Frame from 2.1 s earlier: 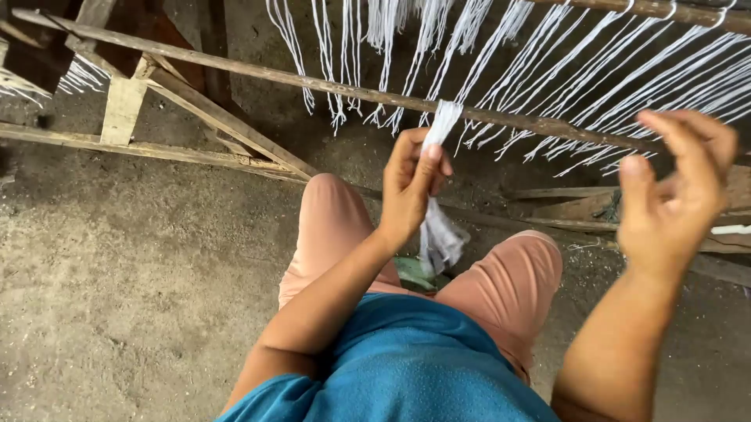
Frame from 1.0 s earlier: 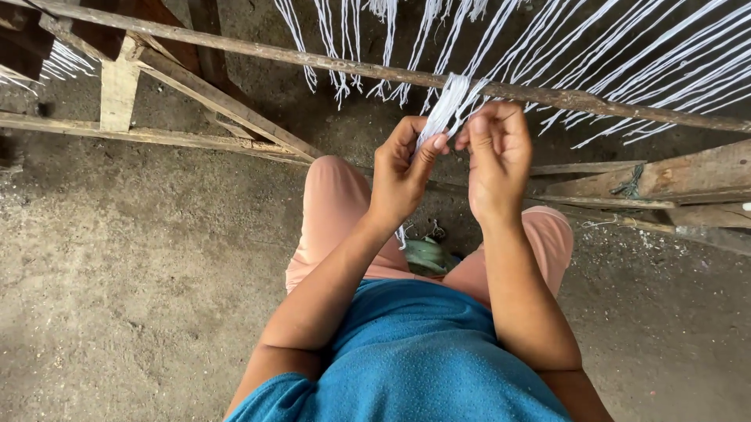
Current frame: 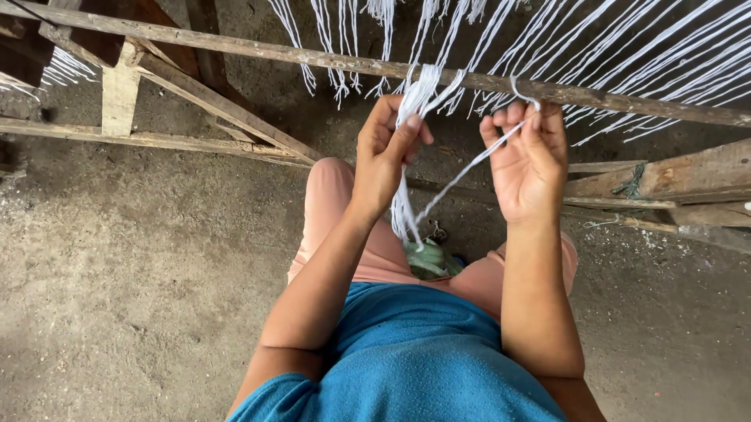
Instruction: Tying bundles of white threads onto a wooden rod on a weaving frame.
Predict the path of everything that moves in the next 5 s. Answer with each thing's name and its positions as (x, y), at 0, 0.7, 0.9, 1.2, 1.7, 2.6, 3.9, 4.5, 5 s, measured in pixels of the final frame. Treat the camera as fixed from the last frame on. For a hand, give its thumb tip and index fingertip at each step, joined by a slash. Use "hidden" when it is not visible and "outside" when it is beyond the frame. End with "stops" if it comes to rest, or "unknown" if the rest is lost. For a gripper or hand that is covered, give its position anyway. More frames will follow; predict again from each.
bundle of white threads: (413, 111) (416, 119) (407, 92) (391, 103) (385, 98) (402, 97) (385, 100) (387, 101) (390, 97)
left hand: (415, 116)/(422, 114) (440, 125)/(437, 130) (412, 98)/(419, 102) (402, 106)/(411, 118) (385, 105)/(391, 103) (409, 107)/(413, 103) (400, 103)/(407, 105) (391, 107)/(394, 95) (404, 106)/(413, 109)
right hand: (521, 120)/(525, 110) (471, 110)/(463, 114) (485, 95)/(475, 105) (513, 103)/(485, 120) outside (466, 185)/(469, 188) (531, 104)/(506, 113) outside (581, 175)/(567, 181)

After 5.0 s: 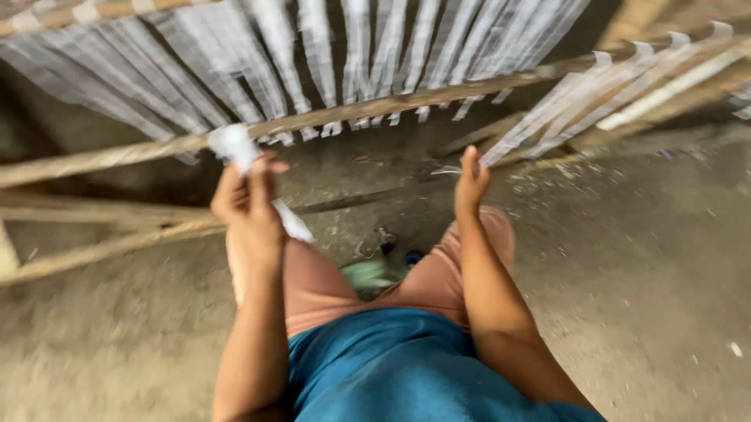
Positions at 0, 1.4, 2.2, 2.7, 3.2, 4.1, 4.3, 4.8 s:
bundle of white threads: (243, 156) (236, 159) (232, 157) (233, 160) (264, 142) (242, 161) (246, 157) (248, 159)
left hand: (259, 159)/(273, 157) (235, 172)/(247, 171) (236, 156)/(245, 161) (236, 159)/(248, 164) (243, 163)/(250, 159) (238, 175)/(250, 175) (249, 171)/(258, 167) (256, 161)/(265, 160)
right hand: (471, 148)/(464, 157) (274, 138)/(274, 130) (539, 80)/(504, 101) (508, 101)/(465, 123) (450, 149)/(441, 160) (286, 120)/(286, 121) (307, 137)/(293, 135) (259, 157)/(258, 123)

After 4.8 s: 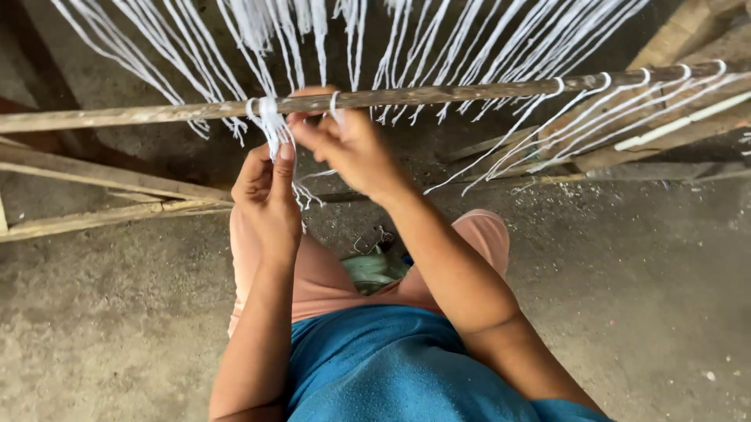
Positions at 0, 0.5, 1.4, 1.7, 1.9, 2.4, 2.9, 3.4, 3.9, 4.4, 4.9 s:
bundle of white threads: (279, 138) (273, 135) (278, 139) (279, 131) (285, 132) (264, 130) (229, 129) (235, 130) (238, 132) (261, 133) (244, 128)
left hand: (287, 142)/(294, 142) (284, 142)/(292, 142) (282, 151)/(285, 154) (281, 149)/(285, 145) (279, 153)/(286, 150) (273, 149)/(275, 141) (242, 137)/(241, 126) (248, 137)/(249, 126) (251, 142)/(253, 130) (238, 145)/(250, 127) (237, 146)/(246, 142)
right hand: (292, 138)/(294, 103) (454, 107)/(430, 113) (410, 159)/(406, 174) (373, 248)/(382, 252) (312, 151)/(304, 154) (279, 138)/(280, 119) (343, 109)/(320, 96) (412, 105)/(384, 121) (424, 104)/(384, 131) (350, 204)/(361, 206) (253, 122)/(248, 105)

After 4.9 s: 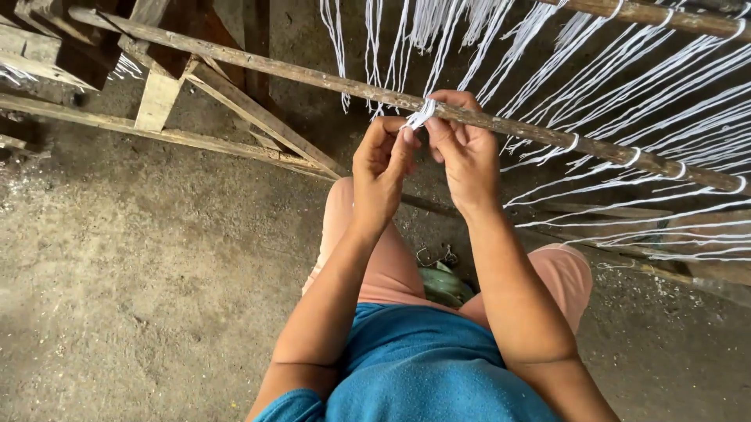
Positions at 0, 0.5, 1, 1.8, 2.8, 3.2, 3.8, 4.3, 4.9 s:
bundle of white threads: (419, 118) (420, 115) (420, 114) (428, 125) (406, 140) (404, 143) (399, 146) (396, 150) (380, 153)
left hand: (409, 133)/(416, 131) (413, 119)/(418, 123) (406, 117)/(416, 122) (423, 132)/(431, 130) (412, 156)/(414, 152) (407, 158)/(411, 157) (402, 161)/(406, 164) (396, 170)/(399, 171) (375, 165)/(378, 165)
right hand: (428, 116)/(430, 99) (436, 107)/(433, 118) (489, 127)/(484, 113) (439, 121)/(445, 111) (415, 146)/(416, 144) (418, 147)/(417, 148) (406, 154)/(411, 157) (411, 152)/(413, 151) (405, 171)/(406, 175)

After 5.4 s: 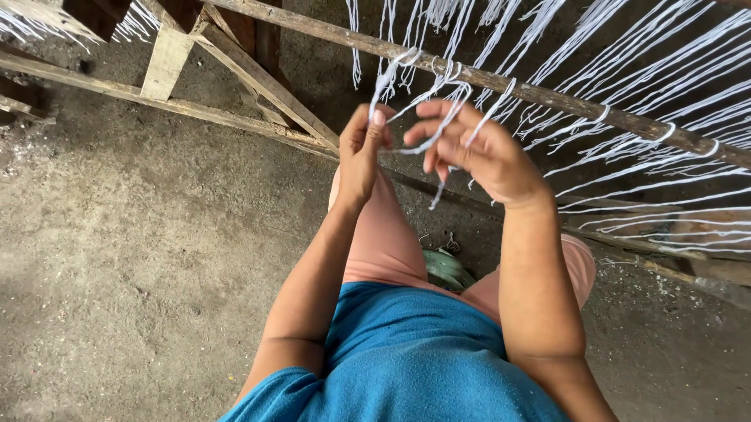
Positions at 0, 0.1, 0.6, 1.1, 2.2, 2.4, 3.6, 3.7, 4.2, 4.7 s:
bundle of white threads: (383, 108) (399, 101) (396, 73) (401, 76) (391, 71) (374, 63) (347, 69) (347, 72) (349, 70) (356, 78)
left hand: (379, 114)/(393, 115) (391, 113)/(406, 107) (389, 72)/(400, 71) (402, 82)/(411, 79) (357, 79)/(364, 74) (330, 64)/(340, 69) (339, 89)/(342, 87) (342, 86)/(346, 84) (288, 54)/(298, 59) (316, 74)/(325, 74)
right hand: (437, 147)/(418, 113) (450, 112)/(428, 87) (486, 106)/(470, 101) (544, 94)/(465, 102) (396, 84)/(380, 80) (389, 88)/(375, 90) (382, 176)/(385, 193) (368, 98)/(351, 80) (355, 83)/(348, 95) (354, 122)/(349, 137)

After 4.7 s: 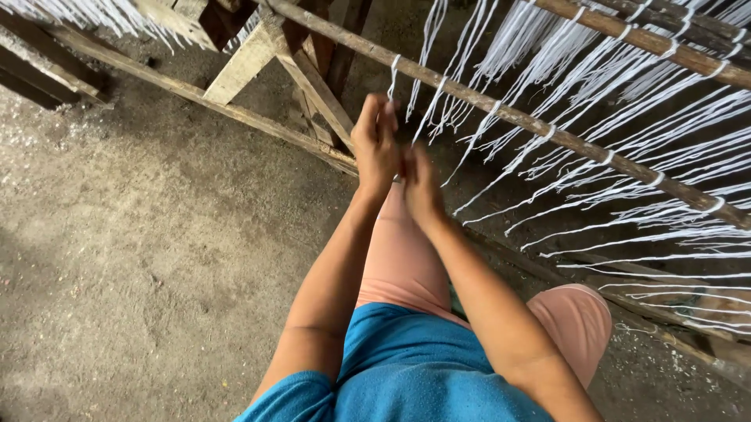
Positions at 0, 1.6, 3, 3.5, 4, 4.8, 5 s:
rough grey-brown wooden rod: (542, 129) (611, 86) (743, 70) (743, 70) (743, 70) hidden hidden
bundle of white threads: (425, 115) (560, 128) (740, 165) stops
smooth reddish-brown wooden rod: hidden hidden hidden (622, 124) (578, 173) (576, 155) (576, 155)
bundle of white threads: hidden hidden hidden (561, 235) (542, 227) (528, 204) (529, 203)
right hand: (410, 153)/(402, 166) outside unknown

